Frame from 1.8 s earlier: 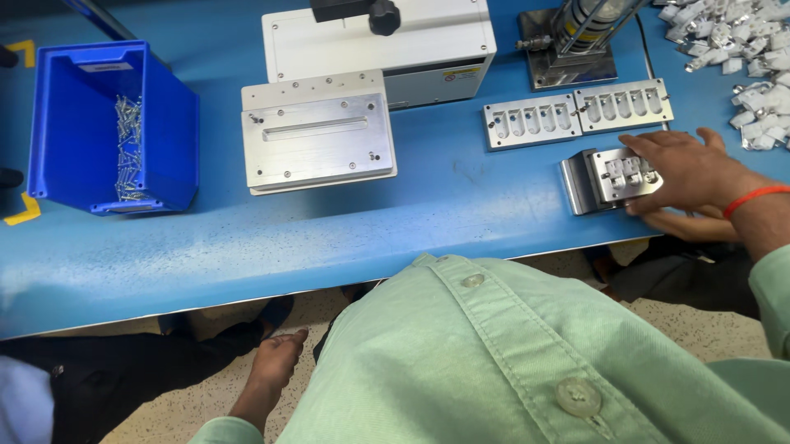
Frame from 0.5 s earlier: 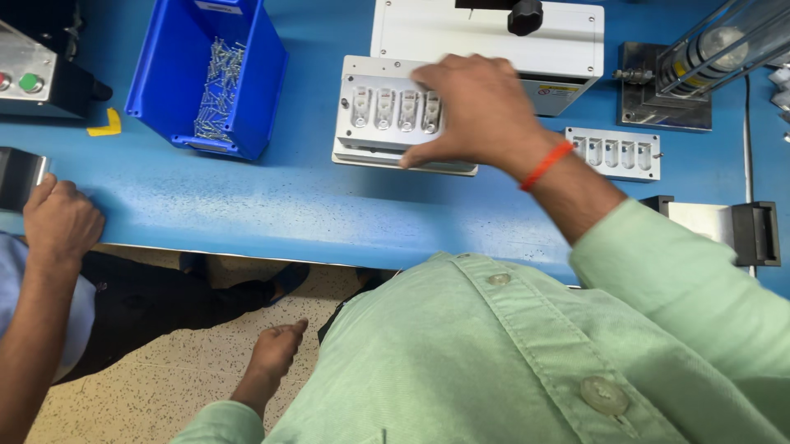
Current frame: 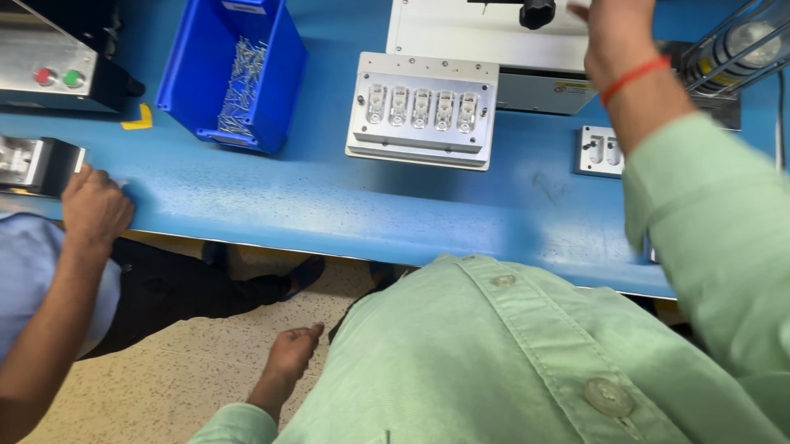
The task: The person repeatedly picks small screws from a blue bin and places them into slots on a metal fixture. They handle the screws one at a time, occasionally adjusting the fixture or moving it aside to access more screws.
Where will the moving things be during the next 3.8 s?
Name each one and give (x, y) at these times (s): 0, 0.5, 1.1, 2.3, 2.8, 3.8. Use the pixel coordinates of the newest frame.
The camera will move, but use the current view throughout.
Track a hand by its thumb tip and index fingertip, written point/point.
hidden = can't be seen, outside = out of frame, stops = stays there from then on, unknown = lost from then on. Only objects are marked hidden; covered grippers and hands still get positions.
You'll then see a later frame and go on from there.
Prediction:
empty five-slot metal tray: (611, 152) (611, 152) (676, 155) (713, 143) stops
bunch of small screws: hidden hidden hidden (372, 175) (409, 146) (426, 140)
left hand: (321, 324)/(313, 347) (313, 338)/(308, 362) (317, 308)/(313, 328) (367, 156)/(387, 142) (405, 126)/(422, 102) (415, 128)/(434, 112)

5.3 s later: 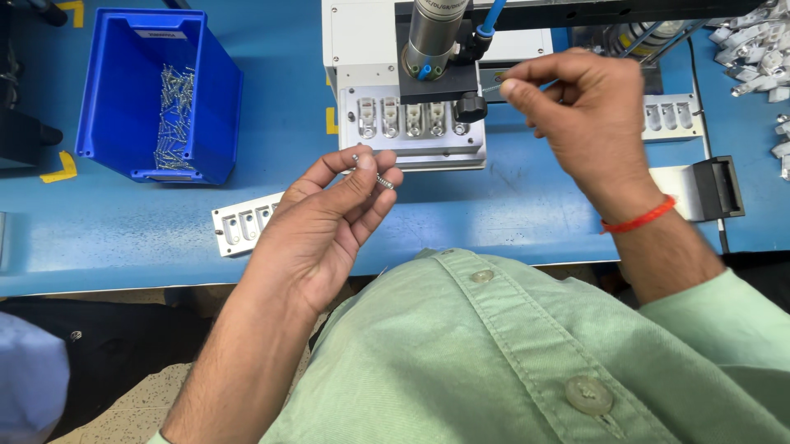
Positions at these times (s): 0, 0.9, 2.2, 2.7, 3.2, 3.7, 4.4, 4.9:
bunch of small screws: (378, 176) (379, 176) (409, 136) (375, 156) (460, 162) (390, 159) (393, 173) (429, 168)
left hand: (366, 158)/(368, 155) (368, 155)/(373, 155) (406, 112)/(414, 116) (378, 150)/(393, 136) (469, 171)/(465, 127) (399, 158)/(400, 158) (403, 184)/(397, 174) (425, 179)/(426, 170)
right hand: (507, 82)/(509, 75) (490, 95)/(483, 84) (521, 77)/(523, 66) (479, 100)/(475, 86) (491, 159)/(481, 143) (481, 96)/(481, 83) (488, 100)/(482, 86) (442, 172)/(431, 146)

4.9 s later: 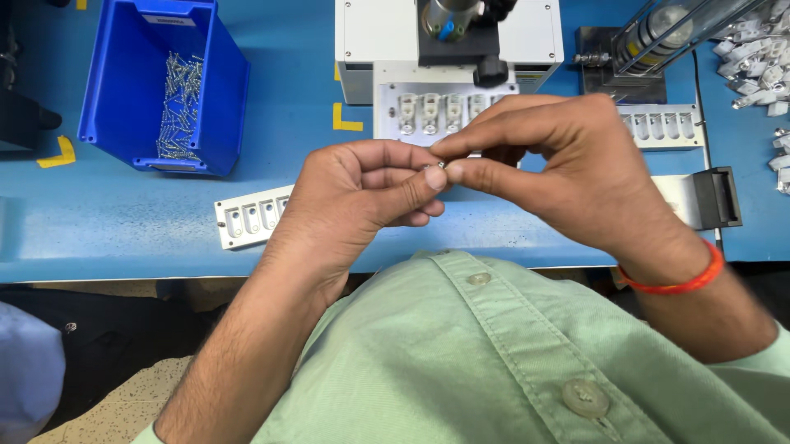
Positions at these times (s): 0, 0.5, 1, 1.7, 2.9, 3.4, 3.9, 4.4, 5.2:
metal fixture tray loaded with white parts: (452, 116) (452, 116) (452, 116) (452, 116) (372, 88) (165, 98) (158, 91) (152, 93) hidden
empty five-slot metal tray with holes: (262, 216) (262, 216) (262, 216) (262, 216) (262, 216) (262, 216) (262, 216) (276, 209) (469, 195)
bunch of small screws: (441, 165) (341, 130) (293, 151) (337, 130) hidden hidden hidden hidden hidden
left hand: (436, 176)/(436, 167) (326, 127)/(342, 125) (294, 165)/(297, 150) (322, 131)/(321, 121) (319, 175)/(334, 168) (149, 106)/(175, 99) (137, 95)/(155, 94) (264, 219)/(225, 219) (372, 231)/(368, 217)
right hand: (456, 170)/(445, 142) (393, 104)/(391, 91) (368, 102)/(369, 93) (344, 117)/(339, 105) (382, 146)/(365, 55) (241, 196)/(185, 78) (394, 228)/(380, 195) (448, 241)/(439, 225) (465, 225)/(446, 197)

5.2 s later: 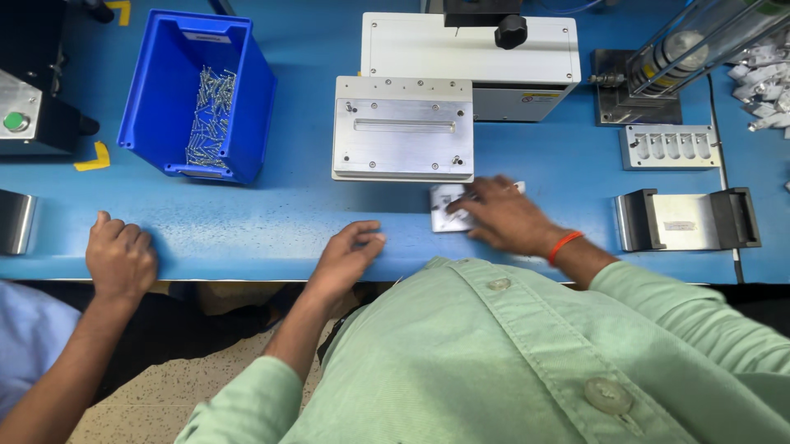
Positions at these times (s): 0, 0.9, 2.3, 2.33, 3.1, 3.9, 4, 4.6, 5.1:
empty five-slot metal tray with holes: (475, 206) (576, 155) stops
bunch of small screws: hidden hidden hidden hidden (191, 119) (168, 106) (167, 105) (158, 94) (154, 93)
left hand: (382, 241)/(378, 227) (177, 113)/(178, 110) (215, 154)/(211, 128) (216, 154)/(212, 128) (190, 111)/(193, 97) (149, 100)/(163, 78) (144, 98)/(160, 75) (132, 84)/(153, 61) (128, 85)/(152, 57)
right hand: (472, 237)/(453, 209) (487, 256)/(511, 192) (484, 254)/(508, 194) stops

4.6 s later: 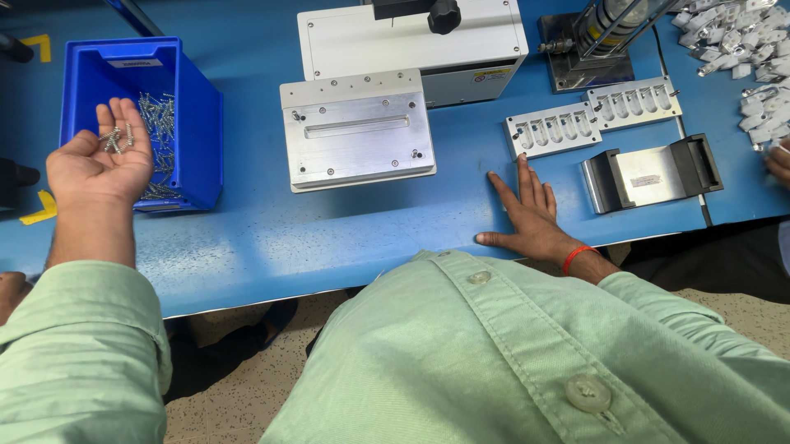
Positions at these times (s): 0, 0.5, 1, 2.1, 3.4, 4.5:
bunch of small screws: (117, 139) (113, 139) (104, 143) (306, 156) (328, 211) (326, 261)
left hand: (87, 134)/(104, 106) (83, 136)/(102, 102) (77, 138)/(91, 102) (276, 132)/(300, 116) (320, 181)/(340, 185) (317, 242)/(327, 241)

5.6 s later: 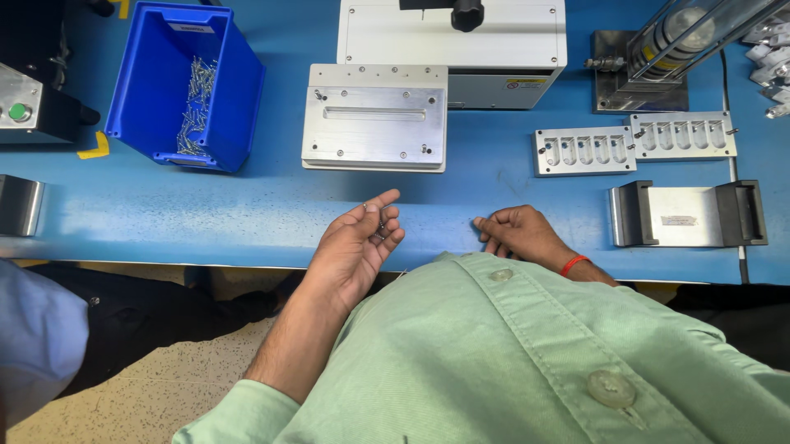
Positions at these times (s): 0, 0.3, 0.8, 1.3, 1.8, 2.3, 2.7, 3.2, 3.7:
bunch of small screws: (379, 226) (420, 227) (451, 229) (459, 222) (429, 218) (334, 217) (318, 208) (323, 188) (343, 204)
left hand: (375, 202)/(395, 195) (415, 206)/(428, 201) (454, 213)/(458, 210) (460, 214)/(471, 208) (428, 200)/(440, 194) (331, 198)/(342, 197) (315, 196)/(323, 197) (321, 176)/(334, 179) (341, 189)/(350, 186)
right hand: (478, 225)/(486, 244) (491, 227)/(495, 242) (501, 232)/(499, 239) (507, 230)/(503, 237) (500, 229)/(496, 235) (478, 224)/(483, 237) (469, 227)/(485, 236) (466, 233)/(493, 232) (599, 224)/(621, 166)

